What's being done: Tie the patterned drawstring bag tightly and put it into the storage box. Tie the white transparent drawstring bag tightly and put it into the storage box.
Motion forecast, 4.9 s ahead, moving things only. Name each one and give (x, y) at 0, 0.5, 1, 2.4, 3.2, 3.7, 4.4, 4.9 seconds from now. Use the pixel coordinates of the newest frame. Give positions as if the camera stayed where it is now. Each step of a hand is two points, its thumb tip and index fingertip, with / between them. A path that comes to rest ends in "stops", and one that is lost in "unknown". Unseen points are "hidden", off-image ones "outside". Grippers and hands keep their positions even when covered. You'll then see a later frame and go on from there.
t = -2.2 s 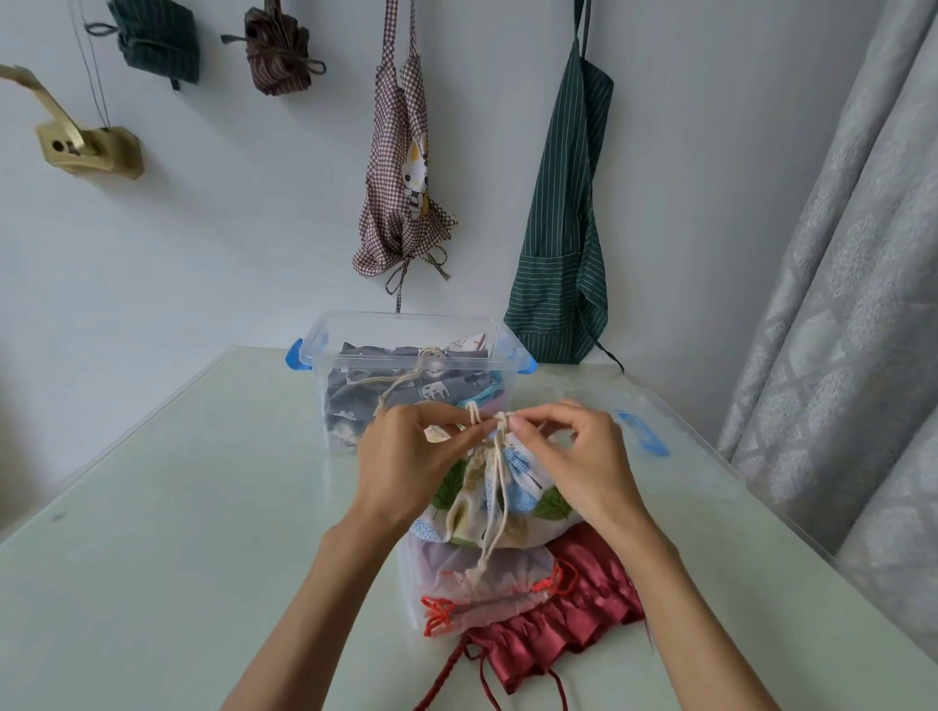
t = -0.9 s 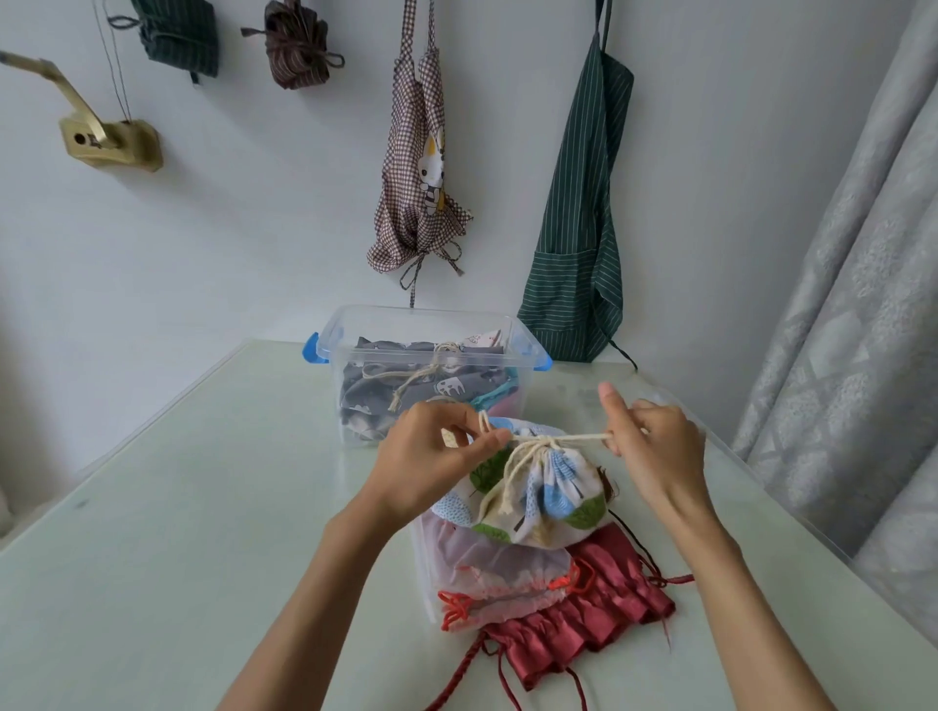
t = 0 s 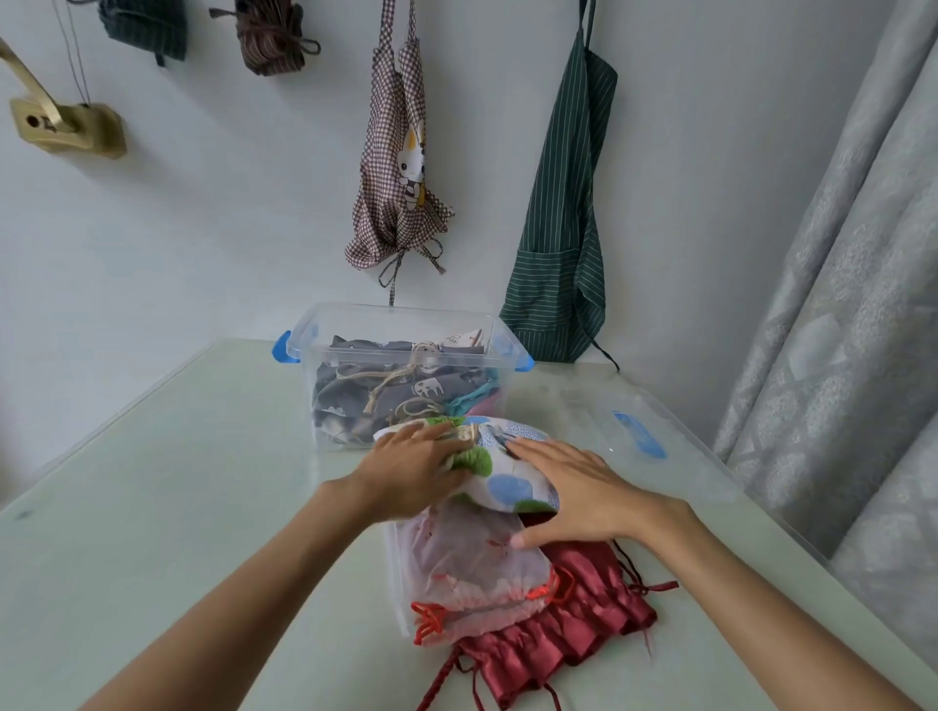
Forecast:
leaf-patterned drawstring bag: (487, 460) (472, 388) (428, 227) (407, 351) stops
white translucent drawstring bag: (469, 564) (469, 564) (469, 564) (457, 548) (453, 515) (448, 521) (454, 506) (454, 512)
red satin drawstring bag: (579, 594) (579, 594) (579, 594) (547, 622) (545, 579) stops
left hand: (473, 473)/(474, 438) (428, 352)/(457, 343) (383, 181)/(411, 158) (448, 561)/(453, 537) (411, 509)/(408, 523) (396, 561)/(393, 569) (283, 519)/(291, 531) (329, 521)/(305, 472)
right hand: (508, 534)/(503, 434) (523, 373)/(518, 368) (487, 198)/(501, 203) (506, 529)/(498, 512) (534, 550)/(515, 523) (523, 586)/(529, 590) (600, 548)/(598, 560) (596, 546)/(607, 503)

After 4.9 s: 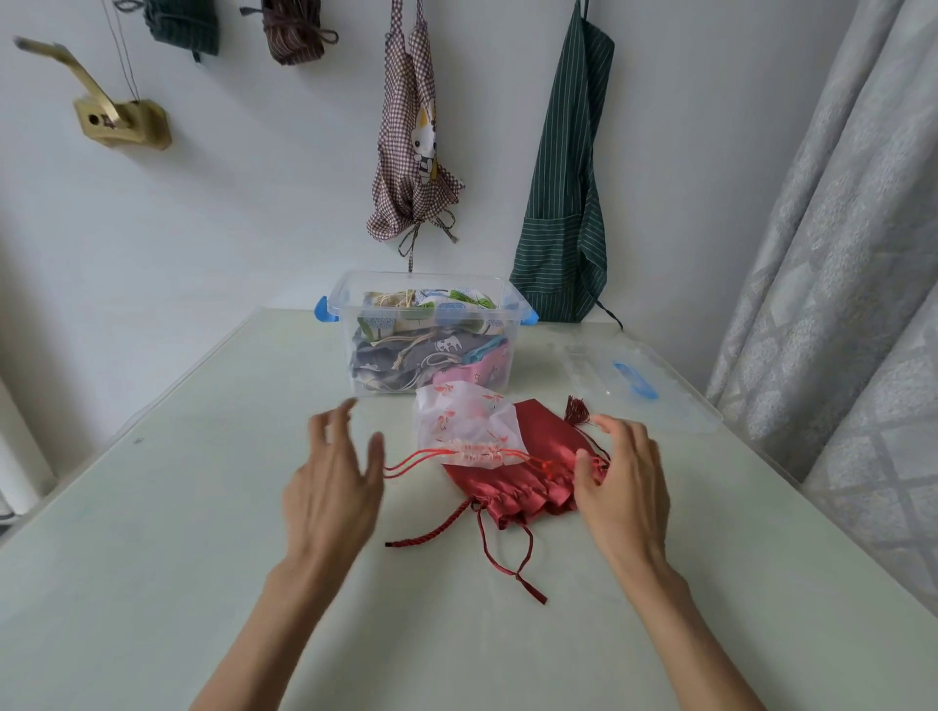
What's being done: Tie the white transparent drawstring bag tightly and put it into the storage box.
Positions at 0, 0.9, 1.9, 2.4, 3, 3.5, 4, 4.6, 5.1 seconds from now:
white translucent drawstring bag: (469, 425) (460, 430) (469, 433) (468, 429) (454, 387) (458, 417) (469, 416) (475, 423) (473, 415)
left hand: (375, 430)/(354, 397) (398, 452)/(408, 458) (412, 473)/(413, 464) (409, 434)/(416, 449) (382, 359)/(391, 346) (434, 349)/(456, 367) (501, 430)/(517, 450) (494, 410)/(488, 455) (464, 398)/(470, 419)
right hand: (583, 451)/(592, 419) (505, 472)/(509, 479) (516, 490)/(534, 471) (495, 460)/(505, 468) (496, 368)/(488, 388) (482, 398)/(478, 423) (508, 375)/(525, 416) (508, 415)/(476, 385) (512, 376)/(506, 399)

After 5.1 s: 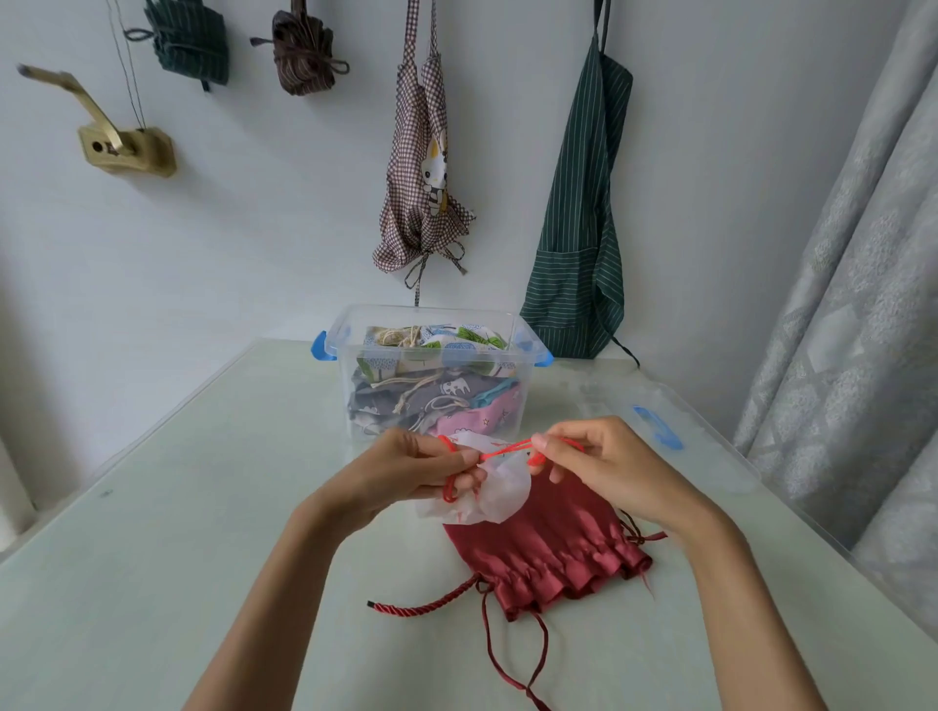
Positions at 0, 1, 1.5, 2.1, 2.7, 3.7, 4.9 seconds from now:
white translucent drawstring bag: (484, 481) (483, 489) (481, 491) (478, 462) (480, 468) (464, 488) (488, 502)
left hand: (474, 459)/(480, 483) (461, 453)/(465, 435) (478, 445)/(470, 436) (445, 418)/(452, 418) (419, 395)/(422, 396) (427, 420)/(440, 442) (475, 463)/(493, 477)
right hand: (530, 436)/(523, 465) (476, 461)/(469, 477) (477, 448)/(466, 451) (541, 407)/(560, 446) (525, 413)/(540, 455) (494, 449)/(522, 477) (549, 445)/(560, 455)

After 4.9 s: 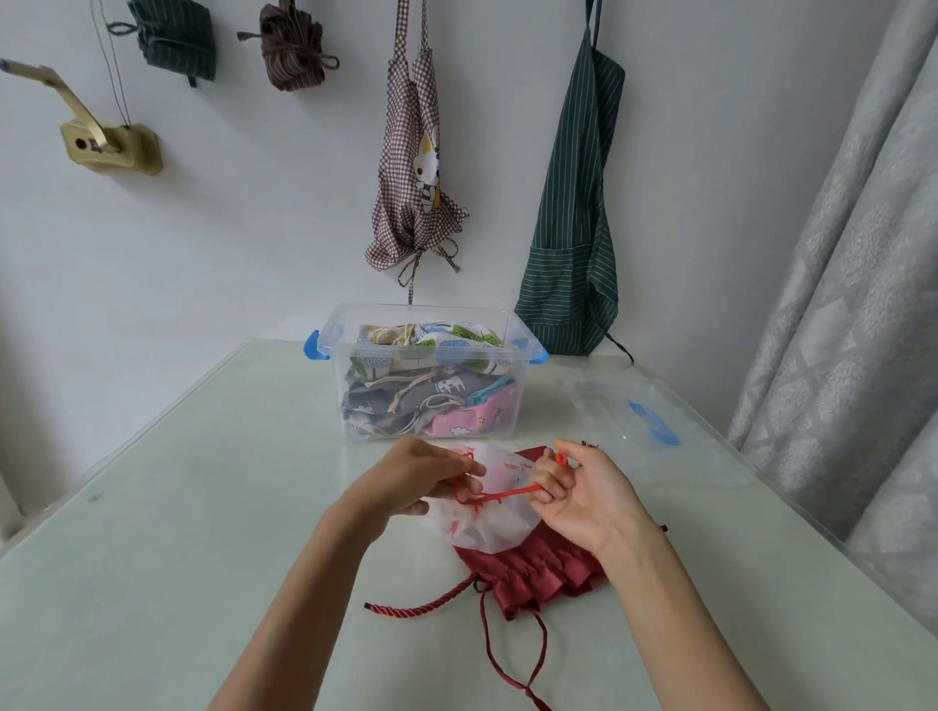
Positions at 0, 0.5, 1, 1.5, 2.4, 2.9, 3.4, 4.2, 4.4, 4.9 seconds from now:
white translucent drawstring bag: (485, 501) (510, 534) (497, 519) (497, 512) (490, 501) (498, 500) (496, 497) (479, 490) (491, 505) (500, 497)
left hand: (471, 462)/(490, 476) (537, 516)/(545, 557) (499, 462)/(513, 499) (480, 481)/(492, 489) (482, 484)/(483, 465) (489, 452)/(478, 445) (483, 451)/(474, 449) (453, 441)/(445, 457) (445, 463)/(434, 472) (469, 509)/(453, 457)
right hand: (546, 442)/(557, 453) (484, 408)/(478, 409) (522, 501)/(490, 469) (532, 488)/(520, 477) (486, 468)/(464, 466) (483, 465)/(474, 472) (484, 450)/(471, 444) (504, 452)/(504, 458) (495, 471)/(488, 474) (533, 482)/(539, 477)

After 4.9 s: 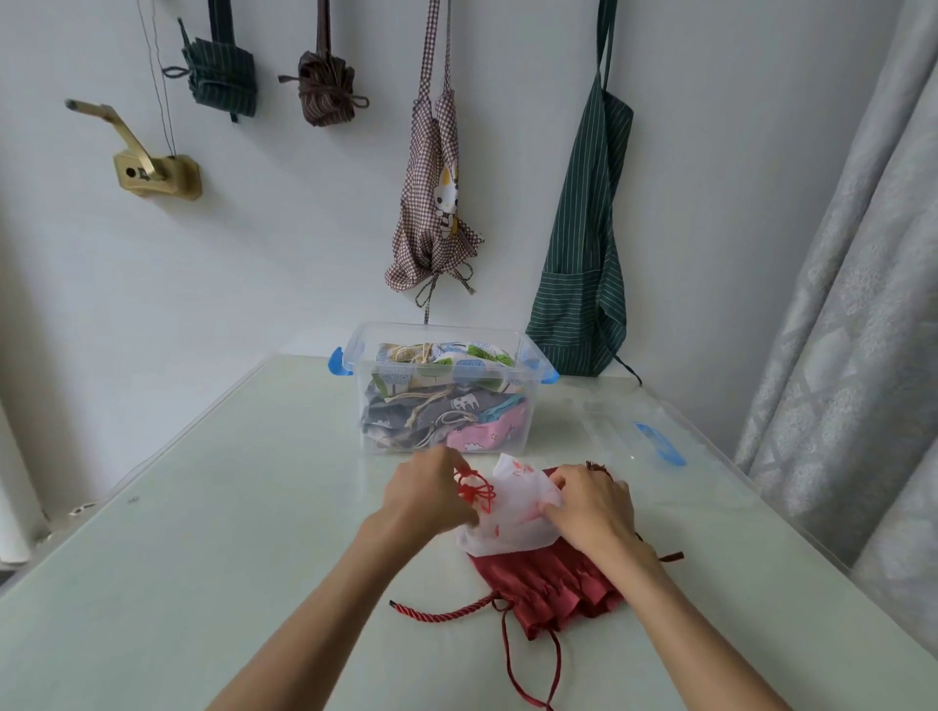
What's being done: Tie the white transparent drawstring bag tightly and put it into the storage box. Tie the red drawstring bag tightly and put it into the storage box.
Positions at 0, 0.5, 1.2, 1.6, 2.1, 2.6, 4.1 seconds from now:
white translucent drawstring bag: (511, 509) (492, 332) (452, 354) stops
red satin drawstring bag: (550, 567) (550, 567) (550, 567) (550, 567) (536, 534) (518, 532) (524, 536)
left hand: (482, 519)/(468, 469) (438, 345)/(440, 305) (410, 358)/(398, 361) (395, 342)/(396, 318) (553, 597)/(533, 547) (436, 580)/(431, 520) (322, 565)/(296, 570)
right hand: (543, 496)/(549, 492) (561, 328)/(550, 319) (476, 358)/(473, 354) (485, 355)/(479, 331) (591, 565)/(584, 523) (634, 602)/(609, 544) (733, 601)/(745, 619)

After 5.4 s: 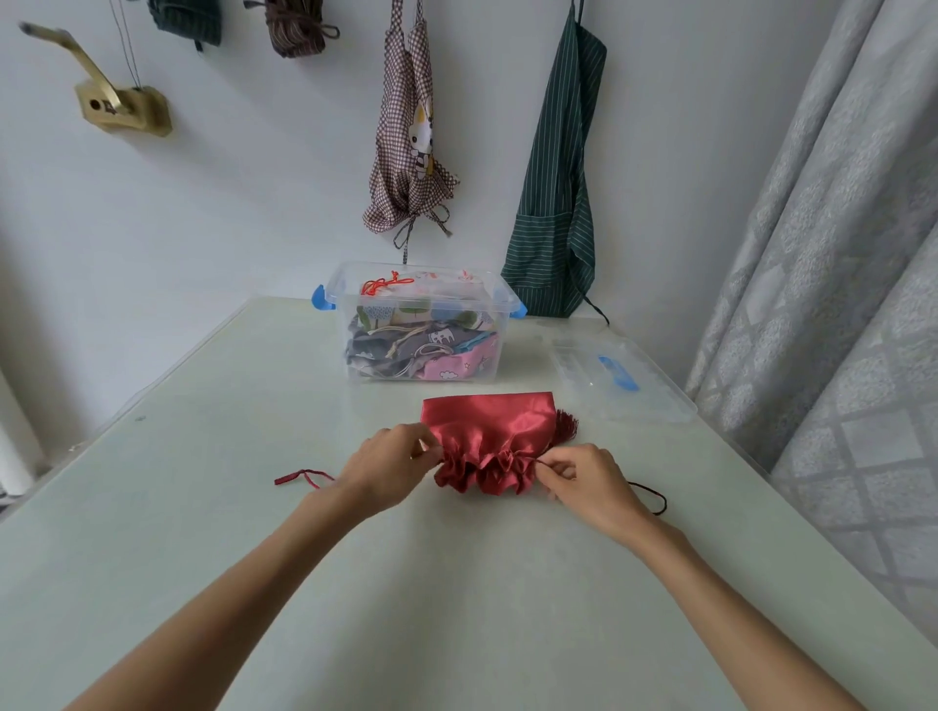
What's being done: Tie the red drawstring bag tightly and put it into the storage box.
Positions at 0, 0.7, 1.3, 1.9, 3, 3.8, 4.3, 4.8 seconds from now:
red satin drawstring bag: (488, 438) (497, 437) (498, 437) (501, 427) (492, 443) (489, 445) (482, 457) (524, 441)
left hand: (439, 444)/(438, 454) (403, 447)/(400, 446) (432, 471)/(443, 460) (453, 420)/(463, 431) (447, 417)/(453, 429) (464, 419)/(469, 431) (495, 473)/(501, 484) (524, 451)/(511, 476)
right hand: (534, 467)/(535, 483) (565, 486)/(577, 500) (516, 477)/(519, 472) (511, 464)/(515, 463) (502, 478)/(492, 479) (486, 494)/(502, 507) (508, 480)/(533, 498) (460, 348)/(494, 367)

